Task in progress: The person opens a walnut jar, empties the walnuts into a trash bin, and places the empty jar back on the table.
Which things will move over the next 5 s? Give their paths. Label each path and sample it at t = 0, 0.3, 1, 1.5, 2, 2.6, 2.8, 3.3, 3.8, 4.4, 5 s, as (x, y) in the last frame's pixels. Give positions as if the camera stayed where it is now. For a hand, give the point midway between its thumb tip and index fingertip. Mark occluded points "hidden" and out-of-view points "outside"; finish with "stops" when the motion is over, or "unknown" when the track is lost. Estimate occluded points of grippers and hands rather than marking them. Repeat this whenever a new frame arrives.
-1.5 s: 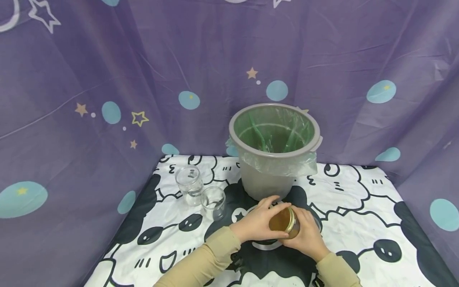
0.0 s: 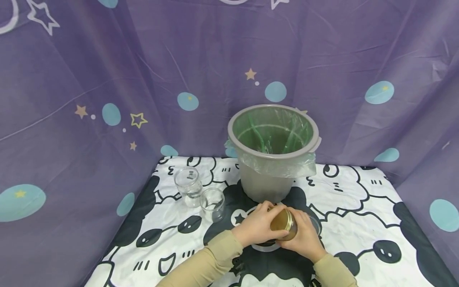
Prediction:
left hand: (282, 220) (281, 219) (278, 233) (279, 233) (280, 224) (281, 219) (281, 226) (278, 231) (279, 226) (277, 217) (281, 227)

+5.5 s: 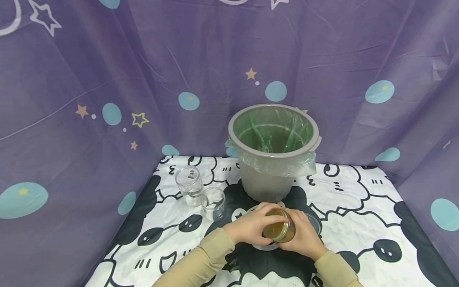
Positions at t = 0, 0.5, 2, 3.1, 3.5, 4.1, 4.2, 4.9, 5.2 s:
clear plastic jar: (290, 227) (289, 226) (298, 218) stops
gold metal jar lid: (275, 225) (273, 225) (242, 226) (237, 232) stops
left hand: (276, 231) (275, 225) (241, 225) (233, 231) (232, 233) (234, 234) (235, 233) (236, 209) (229, 185)
right hand: (274, 227) (275, 226) (290, 218) stops

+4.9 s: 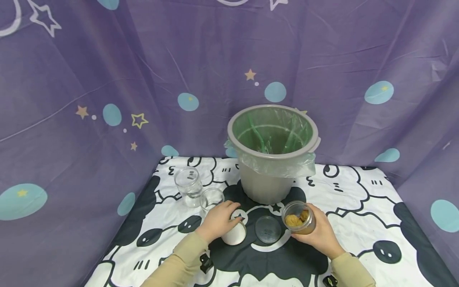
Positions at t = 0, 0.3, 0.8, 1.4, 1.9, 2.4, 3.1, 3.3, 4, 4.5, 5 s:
clear plastic jar: (299, 218) (299, 218) (303, 218) (303, 217) (308, 213) (332, 187) (337, 155) (332, 149) (320, 134) (314, 130) (311, 130)
brown walnuts: (297, 219) (297, 219) (300, 219) (301, 219) (306, 214) (330, 189) (333, 157) (329, 152) (318, 141) (313, 138) (311, 137)
left hand: (235, 210) (228, 186) (226, 157) (249, 149) (252, 150) unknown
right hand: (291, 219) (291, 219) (293, 219) (294, 219) (301, 214) (326, 188) (330, 158) (326, 152) (315, 136) (309, 132) (305, 132)

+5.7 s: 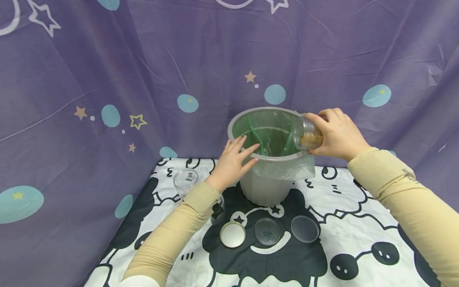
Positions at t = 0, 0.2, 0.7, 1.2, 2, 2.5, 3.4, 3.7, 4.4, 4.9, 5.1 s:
clear plastic jar: (309, 133) (308, 133) (309, 133) (308, 132) (307, 132) (304, 132) (301, 132) (303, 131) stops
brown walnuts: (311, 140) (310, 140) (310, 139) (309, 139) (309, 139) (307, 139) (305, 139) (307, 138) (305, 134) (278, 152) hidden
right hand: (303, 134) (302, 134) (302, 134) (301, 133) (300, 132) (298, 134) (297, 132) (298, 130) (297, 125) (299, 128) (298, 129)

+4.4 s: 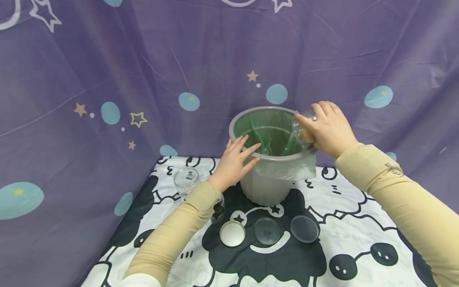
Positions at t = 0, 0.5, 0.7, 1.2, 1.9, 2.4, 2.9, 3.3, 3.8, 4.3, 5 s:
clear plastic jar: (304, 128) (304, 129) (303, 129) (304, 130) (311, 130) (312, 133) (317, 136) (321, 140) (331, 146) (337, 152) (334, 169)
brown walnuts: (306, 136) (279, 153) hidden hidden hidden hidden hidden hidden hidden hidden hidden
right hand: (299, 126) (300, 129) (299, 130) (300, 131) (306, 130) (309, 134) (314, 138) (319, 142) (327, 147) (333, 154) (330, 170)

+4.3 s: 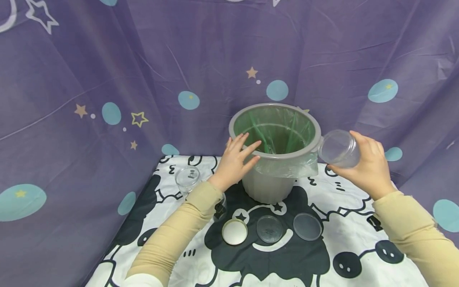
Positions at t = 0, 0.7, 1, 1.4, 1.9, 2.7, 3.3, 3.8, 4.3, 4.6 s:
clear plastic jar: (339, 149) (336, 166) (335, 175) (333, 184) (332, 191) (334, 196) (333, 197) (332, 198) (333, 201) (335, 201)
right hand: (336, 151) (333, 168) (331, 176) (329, 184) (329, 191) (331, 197) (330, 198) (329, 199) (330, 202) (332, 202)

